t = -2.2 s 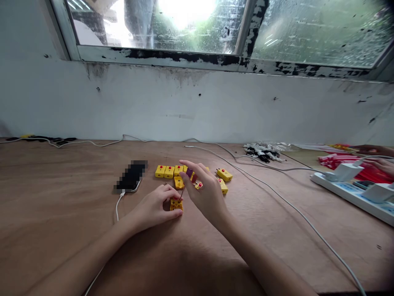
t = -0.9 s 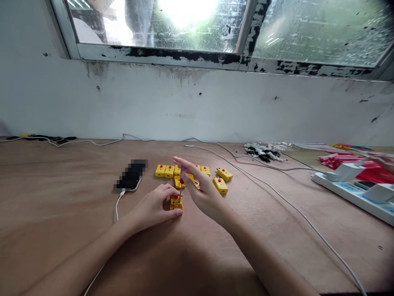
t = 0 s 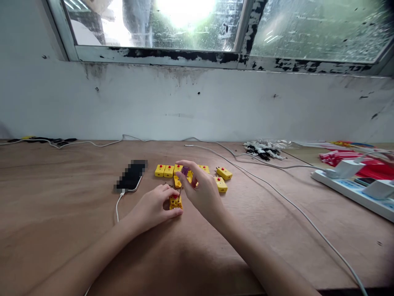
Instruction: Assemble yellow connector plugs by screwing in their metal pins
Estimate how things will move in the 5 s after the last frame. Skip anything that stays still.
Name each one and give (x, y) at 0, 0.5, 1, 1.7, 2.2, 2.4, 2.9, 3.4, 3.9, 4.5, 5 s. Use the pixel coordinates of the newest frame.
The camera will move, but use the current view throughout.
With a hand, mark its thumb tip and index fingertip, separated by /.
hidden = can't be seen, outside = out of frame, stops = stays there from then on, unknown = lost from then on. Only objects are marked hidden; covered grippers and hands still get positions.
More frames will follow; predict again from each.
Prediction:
small screwdriver with purple and red handle: (183, 176) (212, 161) (223, 196) (216, 195) (213, 188) stops
yellow plug body with metal pins: (175, 202) (167, 197) (175, 204) (175, 207) (175, 207) (175, 207) (177, 201) stops
yellow plug cover: (178, 182) (178, 182) (178, 182) (178, 182) (178, 182) (179, 182) (186, 192) (176, 196) stops
left hand: (181, 210)/(179, 200) (174, 206)/(169, 194) (180, 219)/(180, 198) (160, 185)/(161, 184) (164, 189)/(168, 187) (172, 206)/(174, 192) (176, 210)/(176, 196) (175, 211)/(174, 185) (176, 206)/(177, 191) (176, 207)/(177, 192) (178, 208)/(177, 189)
right hand: (178, 172)/(176, 165) (209, 156)/(210, 151) (222, 195)/(218, 198) (217, 201)/(211, 201) (177, 190)/(180, 176) (175, 189)/(180, 178) (184, 207)/(177, 184) (176, 212)/(172, 189) (178, 211)/(178, 194) (180, 209)/(176, 192) (185, 207)/(180, 184)

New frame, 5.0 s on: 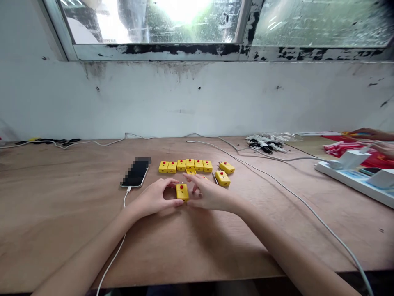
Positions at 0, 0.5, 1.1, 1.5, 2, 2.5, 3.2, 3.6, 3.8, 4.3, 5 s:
small screwdriver with purple and red handle: (215, 179) (218, 186) (194, 163) (189, 167) (195, 167) (190, 174) (189, 175) (188, 177) stops
yellow plug body with metal pins: (182, 194) (175, 200) (174, 201) (175, 199) stops
yellow plug cover: (182, 191) (175, 198) (174, 198) (175, 196) stops
left hand: (183, 203)/(181, 185) (174, 209)/(176, 193) (172, 212)/(173, 194) (174, 208)/(174, 192) (177, 189)/(174, 180) (176, 192)/(179, 192) stops
right hand: (190, 202)/(183, 179) (229, 192)/(218, 194) (194, 158)/(196, 159) (190, 164)/(191, 162) (199, 161)/(200, 157) (193, 169)/(193, 164) (192, 171)/(191, 165) (191, 172)/(189, 166) (190, 172)/(188, 166) (189, 174)/(187, 168) (184, 170)/(189, 164)

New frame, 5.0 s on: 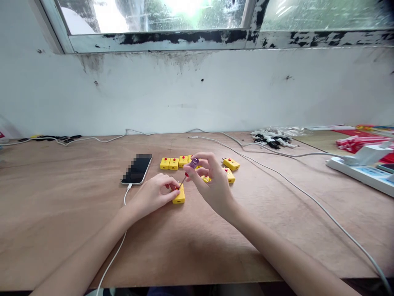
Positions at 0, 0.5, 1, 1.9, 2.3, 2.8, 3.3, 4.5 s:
small screwdriver with purple and red handle: (188, 173) (182, 171) (183, 170) (179, 171) (178, 172) (176, 174) (175, 174) (179, 169)
left hand: (179, 190)/(179, 192) (181, 195)/(179, 192) (181, 194)/(180, 191) (183, 198)/(182, 190) stops
right hand: (185, 167)/(191, 160) (183, 165)/(174, 155) (182, 161)/(176, 152) (178, 160)/(168, 151) (175, 161)/(165, 157) (177, 168)/(164, 162) (175, 165)/(163, 162) (177, 164)/(169, 151)

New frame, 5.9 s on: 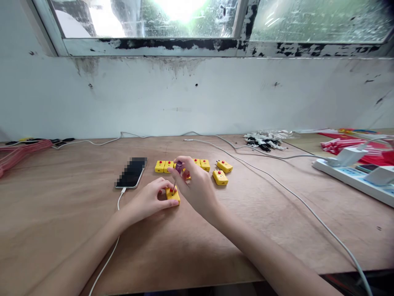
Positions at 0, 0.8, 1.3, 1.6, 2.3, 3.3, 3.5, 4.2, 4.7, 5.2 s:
small screwdriver with purple and red handle: (177, 173) (207, 160) (212, 159) (206, 163) (218, 153) (198, 164) (200, 165) (206, 163) (209, 162) (211, 161)
yellow plug body with metal pins: (173, 197) (168, 188) (168, 186) (168, 194) (170, 192) (170, 187) stops
yellow plug cover: (173, 194) (168, 187) (168, 185) (169, 192) (173, 190) (178, 189) stops
yellow plug body with metal pins: hidden (202, 184) (202, 184) (200, 185) (200, 186) (193, 195) (195, 195) (201, 193) stops
yellow plug cover: hidden (189, 173) (189, 173) (189, 173) (189, 173) (180, 178) (187, 189) (195, 186) (202, 189) (203, 189)
left hand: (179, 201)/(176, 194) (171, 188)/(172, 178) (170, 186)/(169, 173) (168, 203)/(169, 188) (174, 187)/(172, 175) (177, 186)/(185, 170) (186, 199)/(193, 181) (202, 199)/(205, 167) (210, 205)/(212, 178) (212, 203)/(210, 184)
right hand: (169, 170)/(173, 166) (202, 150)/(202, 149) (208, 147)/(208, 147) (199, 154)/(199, 155) (212, 143)/(212, 144) (192, 160)/(192, 161) (193, 159)/(192, 160) (202, 155)/(200, 156) (205, 153)/(203, 154) (207, 152)/(205, 152)

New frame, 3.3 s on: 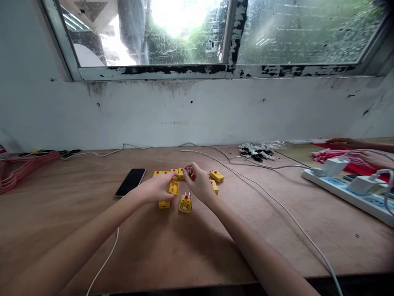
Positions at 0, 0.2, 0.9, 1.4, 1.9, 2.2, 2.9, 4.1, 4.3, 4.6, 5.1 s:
small screwdriver with purple and red handle: (190, 174) (192, 175) (199, 173) (201, 173) (202, 172) (203, 171) (205, 169) (200, 171) (203, 172) (204, 172) (181, 178)
yellow plug body with metal pins: (185, 204) (188, 203) (193, 202) (194, 200) (195, 200) (194, 199) (192, 199) (193, 201) (193, 201) (185, 219) (181, 224)
yellow plug cover: (174, 187) (180, 197) (187, 195) (194, 198) (195, 198) (194, 197) (192, 197) (193, 198) (193, 198) (185, 217) (181, 222)
left hand: (171, 195)/(179, 180) (179, 207)/(186, 191) (193, 207)/(197, 177) (200, 213)/(204, 188) (202, 211)/(202, 194) (201, 211)/(197, 194) (199, 211)/(193, 196) (199, 212)/(190, 196) (198, 212)/(191, 196) (183, 229)/(183, 212) (178, 239)/(181, 215)
right hand: (185, 171)/(185, 172) (186, 170)/(185, 170) (194, 166)/(193, 167) (197, 165)/(196, 165) (199, 163)/(197, 164) (199, 162)/(197, 163) (202, 156)/(200, 157) (194, 164)/(194, 164) (199, 162)/(199, 163) (200, 162)/(200, 162) (178, 171)/(178, 173)

